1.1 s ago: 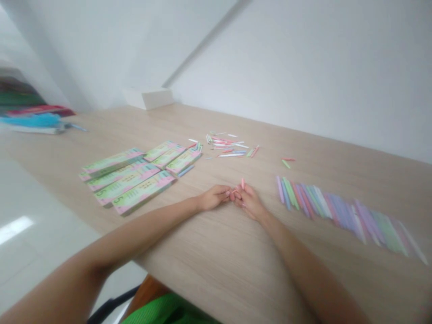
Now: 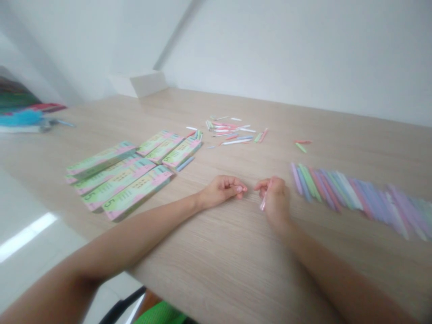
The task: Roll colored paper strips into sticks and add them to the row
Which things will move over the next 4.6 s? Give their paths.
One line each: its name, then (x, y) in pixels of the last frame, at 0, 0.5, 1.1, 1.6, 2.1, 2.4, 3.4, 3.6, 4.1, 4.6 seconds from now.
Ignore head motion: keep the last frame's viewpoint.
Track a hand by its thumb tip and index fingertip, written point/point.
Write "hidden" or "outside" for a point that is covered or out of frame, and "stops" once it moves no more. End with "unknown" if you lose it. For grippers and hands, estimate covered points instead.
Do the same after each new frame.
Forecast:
pink pen barrel: (265, 197) (256, 185) (241, 188) (243, 193) (256, 195) (270, 190) (280, 174) (284, 171) (285, 175) (271, 175)
small pink pen clicker: (240, 189) (236, 178) (234, 178) (237, 185) hidden hidden hidden hidden hidden hidden
left hand: (247, 189)/(246, 192) (240, 175)/(241, 180) (238, 176)/(243, 176) (238, 181)/(241, 184) (249, 201)/(253, 172) (212, 145)/(215, 138) (208, 129)/(212, 131) (215, 130)/(217, 131) (215, 128)/(217, 129) (216, 141)/(212, 138)
right hand: (274, 175)/(256, 189) (254, 181)/(252, 191) (243, 188)/(237, 194) (246, 190)/(238, 198) (262, 185)/(244, 199) (284, 181)/(257, 194) (285, 172)/(277, 173) (286, 172)/(280, 172) (284, 176)/(276, 177) (272, 176)/(264, 183)

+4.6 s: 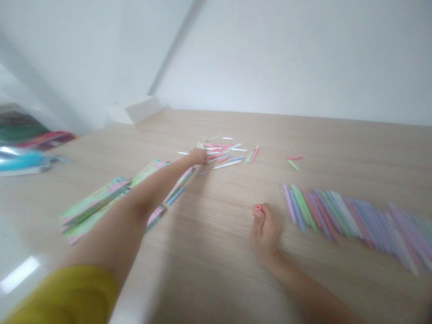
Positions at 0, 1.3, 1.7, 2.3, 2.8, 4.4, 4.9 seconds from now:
pink pen barrel: (259, 209) (257, 209) (234, 225) (230, 233) hidden (275, 242) (268, 228)
white pen refill: hidden (206, 165) (218, 228) (216, 237) hidden (281, 238) (270, 225)
left hand: (208, 164)/(205, 161) (200, 173)/(200, 172) (203, 238)/(209, 235) (207, 240)/(211, 241) (215, 239)/(210, 208) (205, 154)/(208, 152) (205, 156)/(207, 156)
right hand: (259, 212)/(252, 217) (257, 208)/(243, 218) (232, 218)/(236, 232) (225, 229)/(232, 234) (218, 249)/(217, 247) (283, 233)/(269, 253) unknown

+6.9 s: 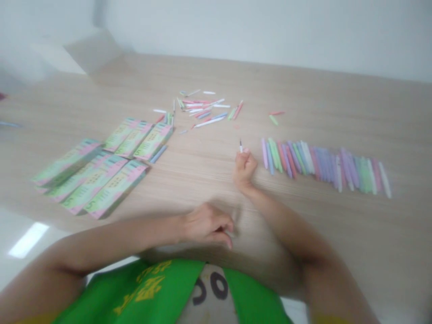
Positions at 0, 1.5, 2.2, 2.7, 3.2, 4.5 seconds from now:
pink pen barrel: (242, 153) hidden hidden hidden (228, 168) (246, 157)
white pen refill: (241, 147) (215, 167) (217, 166) (217, 164) (228, 163) (247, 152)
left hand: (230, 247)/(232, 235) (198, 153)/(205, 162) (202, 157)/(208, 162) (211, 158)/(211, 159) (222, 162)/(222, 146) (192, 108)/(192, 108)
right hand: (244, 152)/(235, 162) (216, 167)/(223, 175) (217, 166)/(226, 175) (217, 160)/(220, 174) (233, 160)/(224, 177) (255, 147)/(242, 165)

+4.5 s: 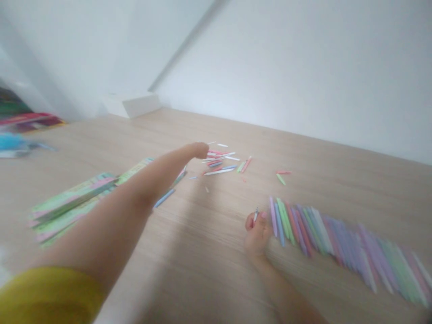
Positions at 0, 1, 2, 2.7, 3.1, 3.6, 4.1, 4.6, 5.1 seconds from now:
pink pen barrel: (254, 221) hidden hidden hidden hidden hidden (221, 247) (210, 263) (205, 293)
white pen refill: (256, 216) (243, 213) (223, 234) (220, 240) (219, 237) hidden hidden hidden hidden
pink pen tip section: hidden (220, 169) (201, 242) (198, 246) (200, 240) (208, 239) (213, 246) (208, 243) (204, 240)
left hand: (206, 157)/(206, 157) (222, 170)/(223, 173) (205, 238)/(212, 247) (203, 242)/(211, 251) (203, 237)/(210, 246) (208, 242)/(219, 213) (214, 245)/(222, 207) (202, 261)/(226, 233) (191, 279)/(194, 280)
right hand: (264, 213)/(250, 229) (249, 211)/(241, 226) (228, 223)/(235, 240) (224, 228)/(234, 246) (225, 225)/(232, 240) (214, 230)/(222, 246) (215, 245)/(213, 250) (219, 241)/(207, 267) (218, 237)/(197, 274)

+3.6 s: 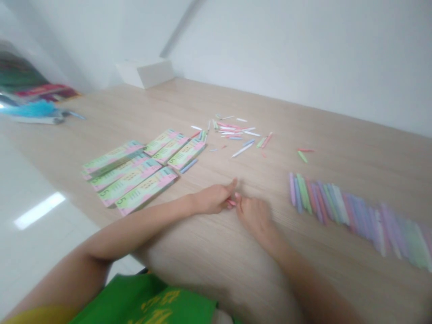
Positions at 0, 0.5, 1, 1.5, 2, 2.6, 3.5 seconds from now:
pink pen barrel: hidden (245, 208) (239, 217) (237, 238) (243, 196) (254, 202) (252, 211)
pink pen tip section: (232, 202) (240, 206) (236, 203) (232, 201) (227, 198) (234, 208) (232, 212)
left hand: (231, 205)/(241, 182) (240, 206)/(251, 174) (232, 215)/(256, 194) (224, 227)/(226, 228) (227, 204)/(229, 210) (236, 215)/(235, 187) (231, 218)/(230, 184)
right hand: (236, 196)/(242, 210) (242, 205)/(237, 211) (247, 202)/(234, 221) (247, 198)/(229, 224) (256, 201)/(240, 188) (239, 198)/(243, 208) (243, 202)/(236, 216)

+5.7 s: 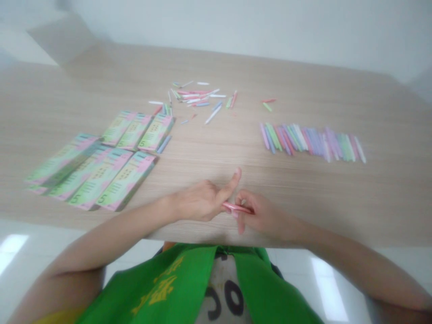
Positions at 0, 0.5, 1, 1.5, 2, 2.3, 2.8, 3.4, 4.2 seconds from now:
pink pen barrel: (242, 209) (231, 195) (238, 187) (227, 187) (227, 194) (227, 190) (226, 199) (231, 210) (246, 192)
pink pen tip section: (227, 205) (224, 195) (229, 186) (216, 186) (219, 194) (216, 190) (216, 203) (222, 212) (229, 193)
left hand: (230, 209)/(237, 172) (219, 198)/(225, 159) (225, 184)/(226, 156) (214, 180)/(211, 186) (222, 205)/(213, 189) (217, 189)/(213, 187) (219, 203)/(212, 209) (225, 212)/(221, 216) (231, 197)/(225, 199)
right hand: (231, 209)/(238, 213) (225, 187)/(230, 198) (226, 182)/(230, 190) (231, 184)/(232, 192) (228, 191)/(235, 199) (229, 188)/(234, 196) (226, 199)/(229, 203) (228, 209)/(234, 214) (239, 187)/(251, 200)

